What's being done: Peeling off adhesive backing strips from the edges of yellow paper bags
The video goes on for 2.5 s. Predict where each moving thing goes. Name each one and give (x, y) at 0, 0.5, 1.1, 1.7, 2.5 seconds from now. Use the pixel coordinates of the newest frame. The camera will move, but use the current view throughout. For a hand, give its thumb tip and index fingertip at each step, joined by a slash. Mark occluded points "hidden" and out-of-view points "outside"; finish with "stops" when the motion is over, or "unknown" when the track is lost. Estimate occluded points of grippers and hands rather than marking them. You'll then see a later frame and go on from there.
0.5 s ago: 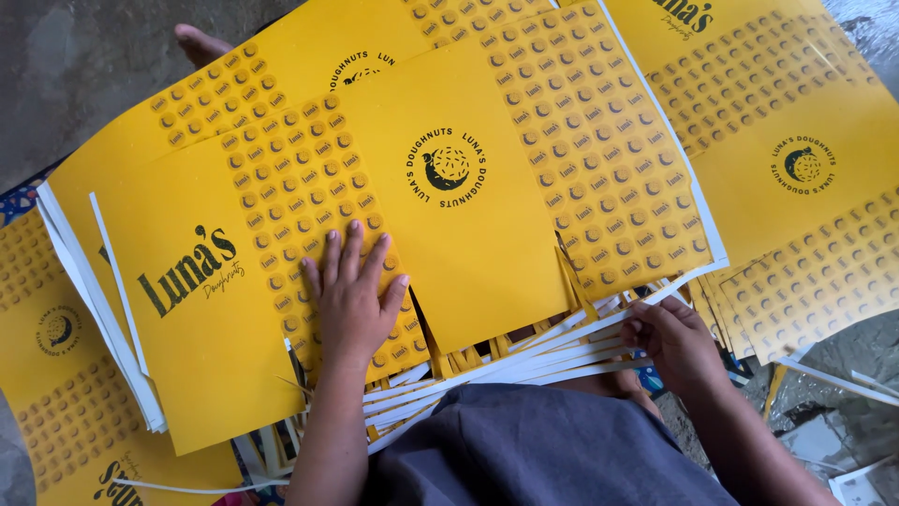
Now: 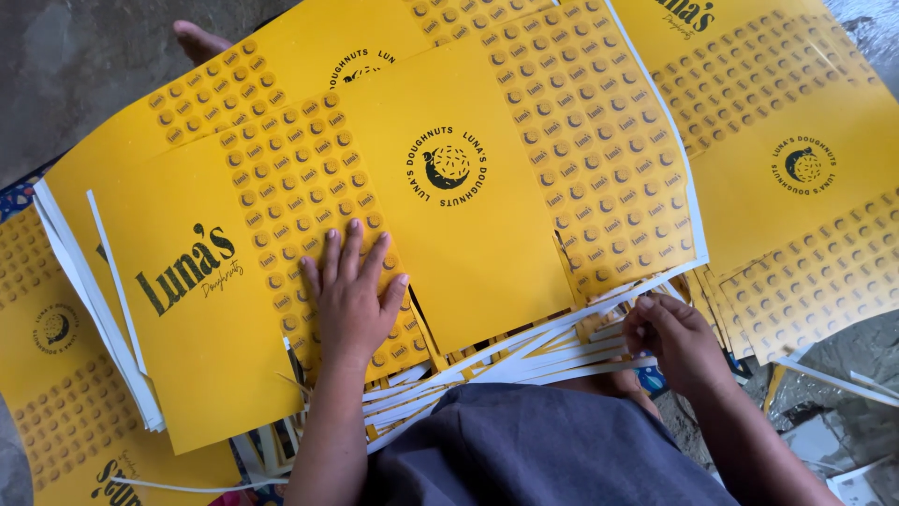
white paper edge strip: (667, 275) (686, 199) (686, 199) (734, 220) (692, 267)
yellow Luna's Doughnuts paper bag sheet: (414, 225) (414, 225) (414, 225) (414, 225) (375, 230)
left hand: (404, 274)/(386, 237) (404, 277)/(386, 237) (406, 281)/(387, 242) (404, 282)/(385, 241) (350, 279)/(334, 240)
right hand: (641, 299)/(635, 318) (627, 222)/(625, 206) (666, 241)/(709, 201) (738, 242)/(730, 247) (674, 298)/(652, 284)

